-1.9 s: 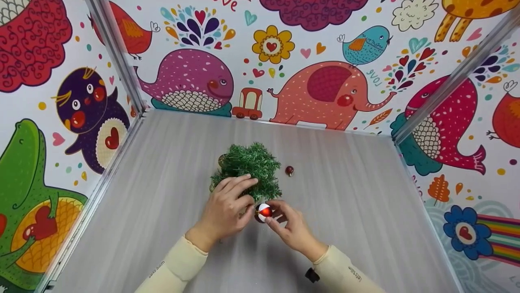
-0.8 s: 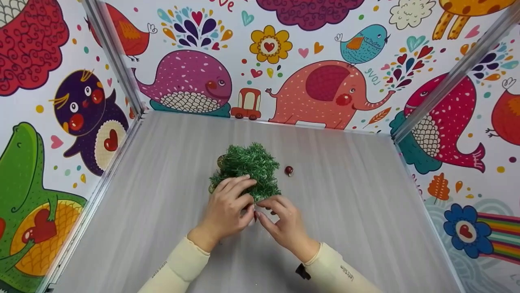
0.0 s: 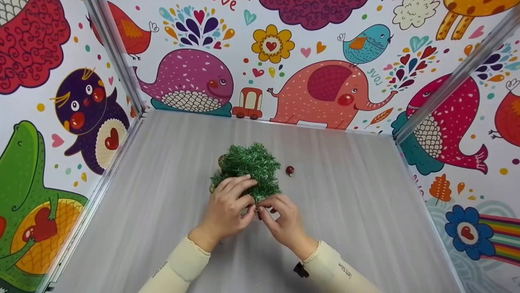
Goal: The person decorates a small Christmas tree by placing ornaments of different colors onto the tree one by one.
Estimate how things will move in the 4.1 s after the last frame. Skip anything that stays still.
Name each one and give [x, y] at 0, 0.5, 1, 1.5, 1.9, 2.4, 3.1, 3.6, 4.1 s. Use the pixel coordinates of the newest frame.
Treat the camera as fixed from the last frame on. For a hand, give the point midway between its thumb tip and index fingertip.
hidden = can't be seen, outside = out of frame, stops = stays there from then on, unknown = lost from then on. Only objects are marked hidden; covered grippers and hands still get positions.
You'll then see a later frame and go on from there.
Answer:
left hand: [251, 208] [252, 204] [250, 199] stops
right hand: [259, 210] [262, 204] [262, 199] [261, 198] [262, 198] [261, 203] [261, 204] [264, 202] [269, 202]

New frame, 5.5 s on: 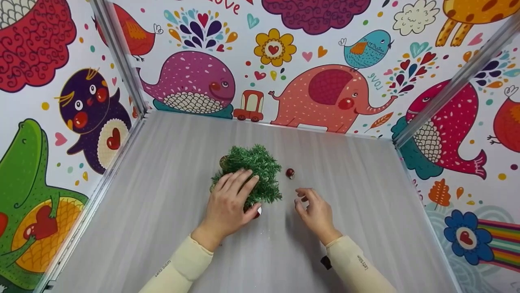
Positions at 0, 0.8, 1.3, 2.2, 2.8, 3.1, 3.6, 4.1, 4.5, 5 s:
right hand: [296, 199] [301, 189] [295, 180] [288, 176] [289, 177] stops

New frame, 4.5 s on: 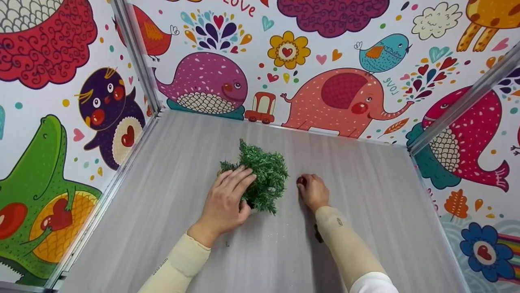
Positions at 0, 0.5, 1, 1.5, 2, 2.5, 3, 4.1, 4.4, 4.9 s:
small dark red ball ornament: [301, 181] [302, 181] [301, 180] [298, 183] [290, 193] [282, 202] [278, 204] [275, 208] [275, 208] [271, 210]
right hand: [300, 184] [300, 184] [299, 184] [296, 187] [288, 196] [280, 205] [277, 207] [271, 211] stops

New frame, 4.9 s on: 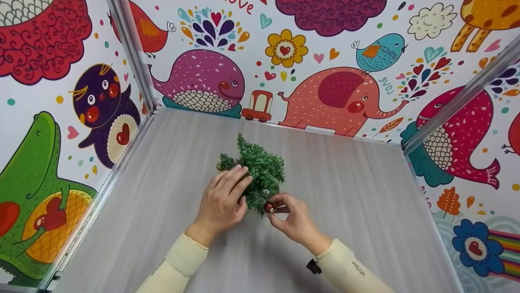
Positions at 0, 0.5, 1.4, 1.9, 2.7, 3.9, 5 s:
small dark red ball ornament: [270, 208] [268, 208] [266, 210] [263, 212] stops
left hand: [246, 190] [257, 206] [260, 212] [255, 212] [255, 211] [249, 206] [250, 199]

